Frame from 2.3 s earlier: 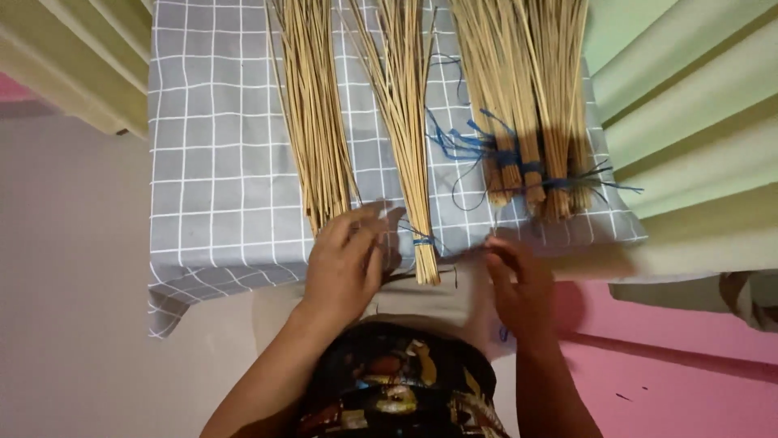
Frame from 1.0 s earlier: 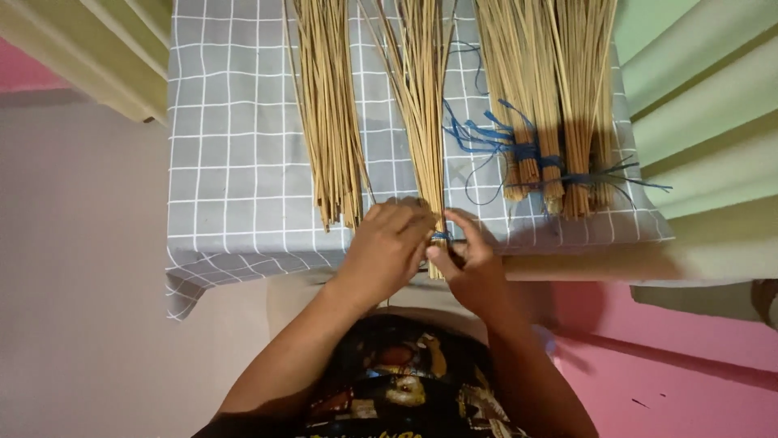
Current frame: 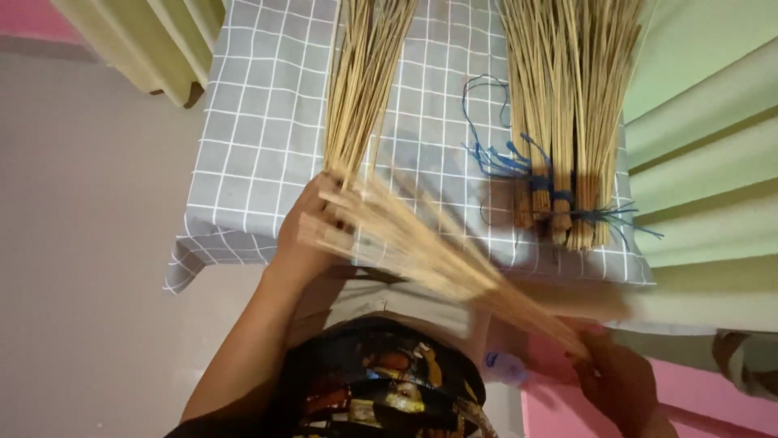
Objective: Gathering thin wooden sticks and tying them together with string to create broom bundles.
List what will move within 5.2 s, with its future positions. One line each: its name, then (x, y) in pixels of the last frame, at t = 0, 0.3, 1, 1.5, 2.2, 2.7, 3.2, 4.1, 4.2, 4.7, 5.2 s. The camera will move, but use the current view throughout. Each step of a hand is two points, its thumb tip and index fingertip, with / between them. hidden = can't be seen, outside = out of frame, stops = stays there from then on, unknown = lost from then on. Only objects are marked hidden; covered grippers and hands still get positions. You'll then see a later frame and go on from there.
stick bundle tied with blue string: (468, 270) (477, 265) (507, 281) (522, 238) (495, 277) (730, 155) (635, 119) (627, 116) (627, 116) (627, 116) (613, 112)
bunch of loose thin sticks: (365, 79) (361, 84) (360, 86) (359, 79) (358, 81) (362, 82) (363, 83) (359, 73) (359, 82) (350, 68) (325, 73)
left hand: (351, 216)/(357, 188) (338, 227)/(353, 198) (344, 208)/(353, 197) (342, 208)/(352, 199) (341, 212)/(351, 194) (346, 206)/(353, 195) (347, 212)/(354, 194) (348, 163)/(317, 128) (367, 135)/(302, 90) (347, 108)/(321, 57) (338, 113)/(321, 96)
right hand: (577, 351)/(578, 330) (588, 347)/(589, 325) (625, 378)/(620, 336) (606, 347)/(610, 330) (602, 362)/(604, 330) (645, 317)/(648, 317) (597, 219)/(621, 189) (629, 202)/(639, 179) (623, 206)/(635, 179) (630, 211)/(646, 194) (569, 178)/(590, 158)

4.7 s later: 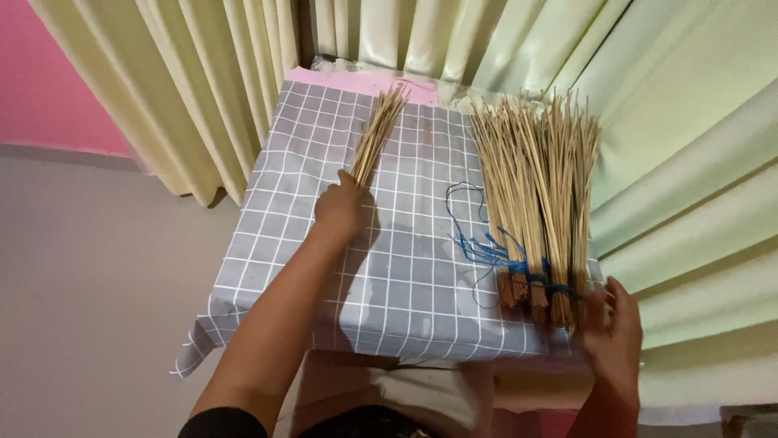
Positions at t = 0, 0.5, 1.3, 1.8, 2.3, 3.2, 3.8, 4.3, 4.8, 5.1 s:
bunch of loose thin sticks: (360, 180) (343, 185) (350, 185) (348, 183) (376, 139) (421, 99) (394, 118) (379, 146) (419, 163) (421, 160)
left hand: (357, 210)/(338, 172) (352, 214)/(339, 201) (348, 207)/(337, 193) (349, 207)/(337, 197) (392, 178)/(387, 185) (423, 200)/(407, 214) (420, 202)/(411, 219) (406, 207)/(409, 221) (413, 222)/(414, 234) (417, 222)/(417, 233)
right hand: (596, 291)/(611, 278) (545, 265)/(562, 249) (568, 260)/(583, 248) (560, 263)/(581, 256) (521, 285)/(519, 257) (400, 252)/(416, 220) (394, 257)/(380, 254) (404, 236)/(394, 240) (416, 221)/(406, 228) (438, 221)/(427, 219)

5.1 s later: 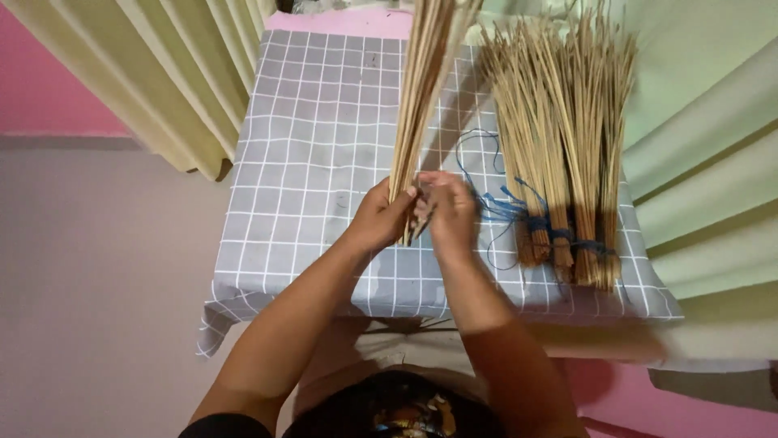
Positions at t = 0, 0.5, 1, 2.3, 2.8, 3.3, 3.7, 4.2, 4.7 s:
bunch of loose thin sticks: (417, 109) (421, 99) (418, 85) (426, 100) (407, 93) (399, 101) (388, 82) (369, 88) (366, 100)
handful of loose thin sticks: hidden (459, 127) (503, 156) (473, 123) (500, 151) (469, 144) (463, 124) (434, 118) (492, 135)
left hand: (417, 183)/(420, 195) (429, 195)/(423, 201) (421, 193)/(416, 202) (433, 200)/(424, 204) (430, 201)/(421, 199) (434, 202)/(427, 198) (426, 198)/(418, 192) (411, 183)/(405, 187) (406, 183)/(401, 181)
right hand: (443, 180)/(430, 178) (420, 182)/(417, 183) (457, 174)/(444, 179) (438, 179)/(434, 180) (443, 179)/(433, 179) (463, 177)/(431, 167) (445, 179)/(432, 174) (402, 208)/(410, 189) (440, 194)/(438, 170)

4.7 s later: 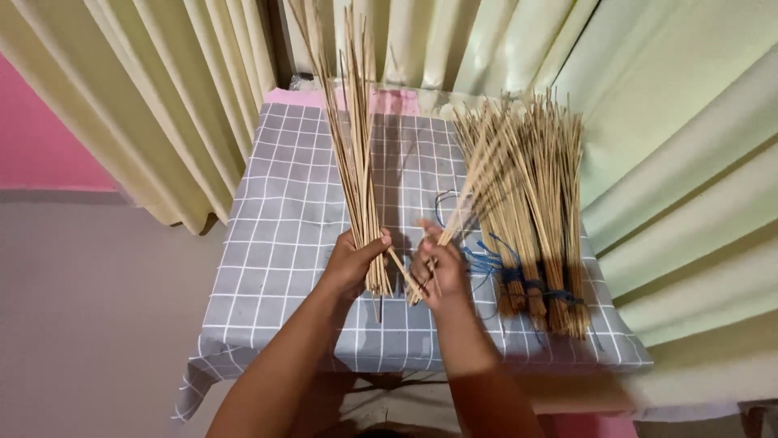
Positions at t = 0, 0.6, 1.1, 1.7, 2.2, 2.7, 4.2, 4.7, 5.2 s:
bunch of loose thin sticks: (357, 164) (364, 174) (379, 168) (377, 163) (392, 165) (366, 170) (365, 161) (365, 166) (389, 166)
handful of loose thin sticks: (468, 195) (423, 197) (458, 197) (481, 195) (474, 191) (490, 194) (415, 200) (414, 192) (431, 191)
left hand: (393, 236)/(388, 235) (398, 236)/(391, 233) (412, 248)/(404, 243) (396, 234)/(389, 245) (416, 260)/(406, 252) (398, 248)/(388, 239) (399, 237)/(395, 239) (397, 247)/(392, 238) (406, 259)/(398, 247)
right hand: (424, 246)/(421, 225) (398, 252)/(397, 241) (422, 233)/(409, 236) (430, 231)/(417, 232) (410, 236)/(403, 234) (439, 230)/(424, 233) (381, 261)/(394, 233) (398, 246)/(398, 246) (413, 237)/(408, 236)

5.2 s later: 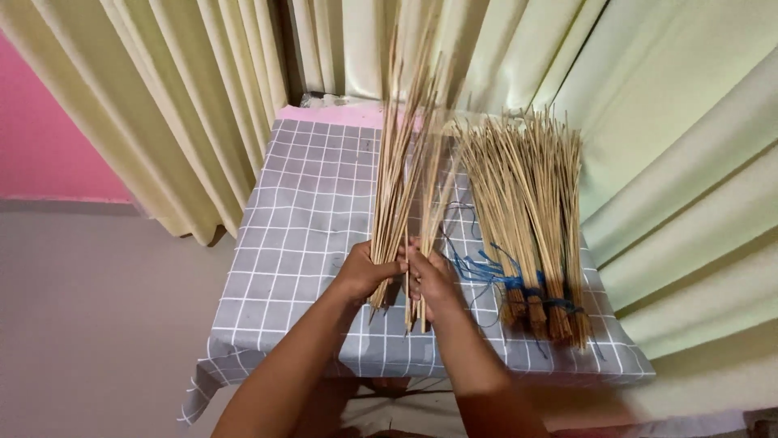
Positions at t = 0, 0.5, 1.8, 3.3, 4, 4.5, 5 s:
bunch of loose thin sticks: (395, 176) (402, 170) (400, 181) (413, 176) (424, 178) (416, 179) (414, 179)
handful of loose thin sticks: (435, 201) (467, 208) (462, 209) (463, 213) (450, 213) (456, 208) (459, 209)
left hand: (411, 265)/(403, 254) (415, 257)/(403, 263) (409, 255)/(397, 265) (423, 258)/(408, 270) (427, 268)/(412, 277) (411, 253)/(399, 274) (412, 251)/(406, 270)
right hand: (418, 244)/(413, 243) (430, 239)/(426, 251) (428, 242)/(425, 239) (427, 240)/(418, 248) (419, 243)/(419, 254) (428, 237)/(426, 264) (431, 238)/(424, 252)

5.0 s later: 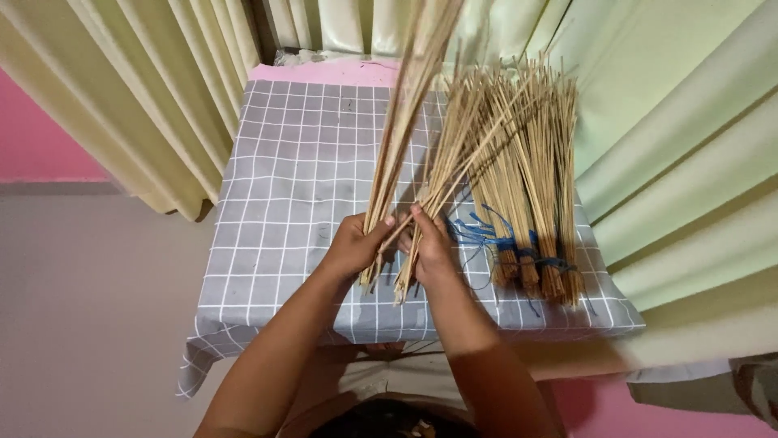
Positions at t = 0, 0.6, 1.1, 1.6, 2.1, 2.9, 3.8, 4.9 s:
bunch of loose thin sticks: (396, 140) (409, 152) (392, 140) (409, 151) (396, 147) (382, 147) (403, 141) (357, 136)
handful of loose thin sticks: (446, 170) (447, 171) (442, 174) (427, 180) (443, 176) (435, 167) (432, 174) (464, 164)
left hand: (398, 218)/(393, 238) (405, 231)/(394, 241) (395, 218)/(385, 235) (404, 233)/(390, 243) (402, 214)/(389, 236) (389, 212)/(383, 232) (398, 220)/(384, 240) (369, 200)/(375, 214)
right hand: (417, 202)/(410, 218) (407, 207)/(408, 220) (408, 209)/(405, 215) (400, 213)/(405, 232) (405, 211)/(406, 218) (410, 209)/(401, 207) (401, 209)/(410, 232) (418, 203)/(413, 208)

